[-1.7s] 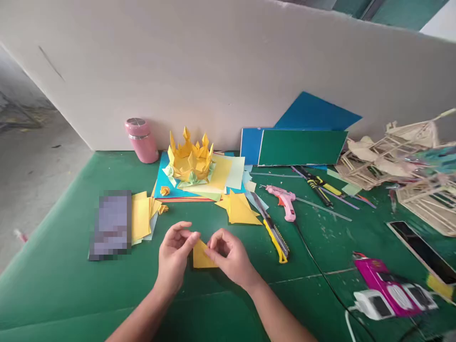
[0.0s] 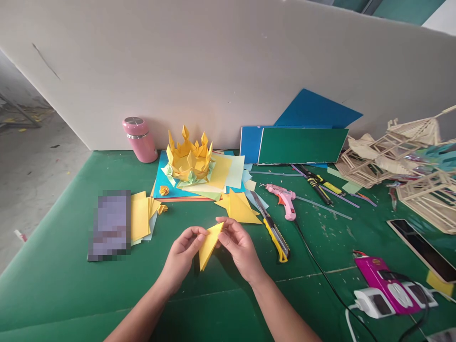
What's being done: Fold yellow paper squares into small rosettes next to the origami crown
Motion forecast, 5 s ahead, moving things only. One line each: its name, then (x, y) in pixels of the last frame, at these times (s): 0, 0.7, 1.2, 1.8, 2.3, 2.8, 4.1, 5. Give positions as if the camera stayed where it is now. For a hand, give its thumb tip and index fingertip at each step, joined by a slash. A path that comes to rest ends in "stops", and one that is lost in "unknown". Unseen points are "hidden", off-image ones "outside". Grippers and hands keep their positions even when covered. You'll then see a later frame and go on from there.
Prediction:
left hand: (207, 234)/(206, 235) (211, 238)/(209, 233) (213, 241)/(217, 238) (209, 236)/(205, 232) (210, 236)/(207, 239) (210, 238)/(206, 237) (211, 239)/(207, 231) (211, 239)/(209, 230)
right hand: (219, 232)/(216, 222) (220, 237)/(220, 236) (222, 238)/(216, 239) (217, 240)/(208, 243) (217, 240)/(210, 245) (216, 239)/(212, 243) (213, 239)/(202, 233) (213, 239)/(202, 235)

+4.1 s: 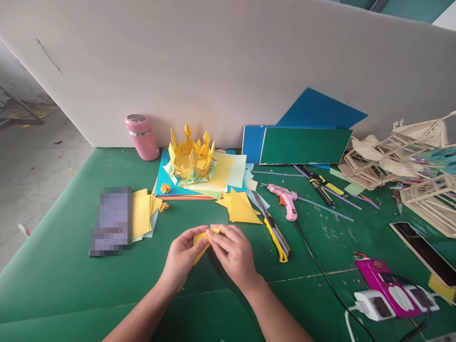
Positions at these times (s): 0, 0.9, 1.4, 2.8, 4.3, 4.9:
left hand: (211, 237)/(207, 229) (211, 238)/(209, 229) (209, 236)/(206, 227) (205, 235)/(202, 224) (212, 237)/(198, 232) (212, 237)/(197, 232)
right hand: (213, 237)/(203, 232) (213, 238)/(202, 233) (216, 239)/(198, 234) (219, 239)/(198, 236) (216, 233)/(212, 237) (214, 236)/(216, 243)

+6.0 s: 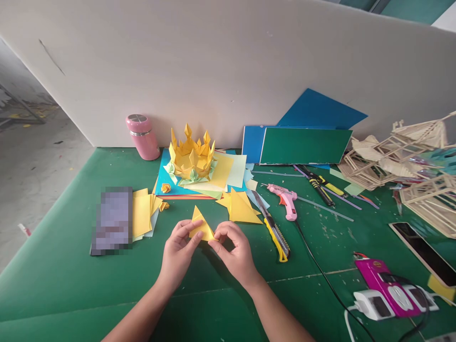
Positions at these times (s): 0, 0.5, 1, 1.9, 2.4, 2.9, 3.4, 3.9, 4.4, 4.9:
folded yellow paper: (201, 227) (203, 227) (204, 227) (207, 229) (206, 228) (205, 228) (205, 228) (206, 227) (207, 229) (209, 233)
left hand: (204, 231)/(204, 224) (207, 236)/(207, 225) (208, 238)/(210, 226) (212, 240)/(215, 228) (211, 239)/(211, 226) (212, 238)/(211, 227) (210, 237)/(209, 226) (210, 239)/(213, 227) (209, 240)/(215, 229) (208, 241)/(216, 233)

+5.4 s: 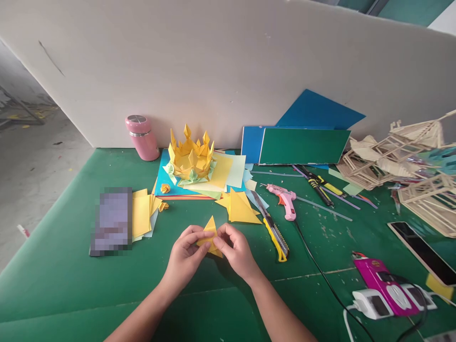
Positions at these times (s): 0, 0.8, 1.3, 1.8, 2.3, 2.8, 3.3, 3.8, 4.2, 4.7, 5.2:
left hand: (211, 241)/(215, 235) (209, 239)/(211, 231) (210, 239)/(200, 235) (208, 237)/(205, 230) (208, 238)/(205, 230) (211, 240)/(207, 232) (210, 239)/(205, 232) (210, 237)/(205, 233) (209, 238)/(200, 231) (206, 241)/(199, 236) (208, 243)/(201, 239)
right hand: (215, 237)/(220, 244) (209, 243)/(225, 254) (218, 237)/(216, 226) (215, 235)/(212, 232) (217, 234)/(210, 233) (216, 236)/(210, 241) (215, 239)/(210, 242) (214, 240)/(207, 243) (219, 236)/(212, 240) (215, 237)/(212, 242) (212, 239)/(215, 245)

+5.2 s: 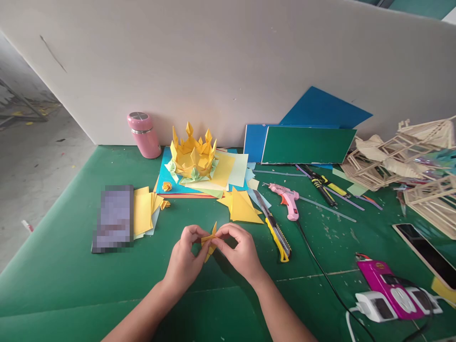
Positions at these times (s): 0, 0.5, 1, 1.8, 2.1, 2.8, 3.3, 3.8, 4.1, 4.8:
folded yellow paper: (210, 242) (211, 242) (212, 246) (212, 239) (212, 239) (219, 230) (205, 237) (211, 241) stops
left hand: (208, 241)/(202, 237) (208, 241)/(203, 237) (212, 241)/(200, 236) (206, 238)/(211, 240) (208, 237)/(212, 237) (206, 228)/(206, 239) (207, 229)/(208, 224) (213, 234)/(208, 236) (215, 237)/(213, 234) (211, 237)/(215, 235)
right hand: (213, 237)/(215, 243) (214, 237)/(220, 246) (223, 228)/(222, 243) (216, 232)/(224, 219) (215, 235)/(222, 221) (226, 230)/(222, 235) (224, 235)/(214, 225) (221, 230)/(221, 227) (223, 228)/(221, 227) (223, 230)/(218, 230)

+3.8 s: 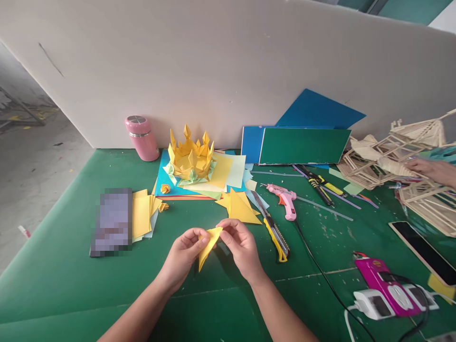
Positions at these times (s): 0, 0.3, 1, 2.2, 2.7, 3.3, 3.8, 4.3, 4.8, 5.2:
folded yellow paper: (210, 243) (209, 245) (210, 243) (208, 243) (210, 246) (204, 246) (203, 238) (204, 240) stops
left hand: (212, 236)/(208, 238) (214, 239)/(213, 236) (211, 239)/(215, 237) (211, 236)/(207, 225) (214, 239)/(213, 238) (211, 236)/(211, 237) (210, 237)/(197, 231) (214, 240)/(210, 236) stops
right hand: (221, 232)/(221, 229) (222, 230)/(221, 229) (223, 232)/(218, 231) (222, 237)/(216, 239) (221, 237)/(216, 239) (216, 237)/(206, 235) (218, 235)/(206, 231) (218, 235)/(207, 232) (221, 240)/(205, 227) (222, 240)/(205, 227)

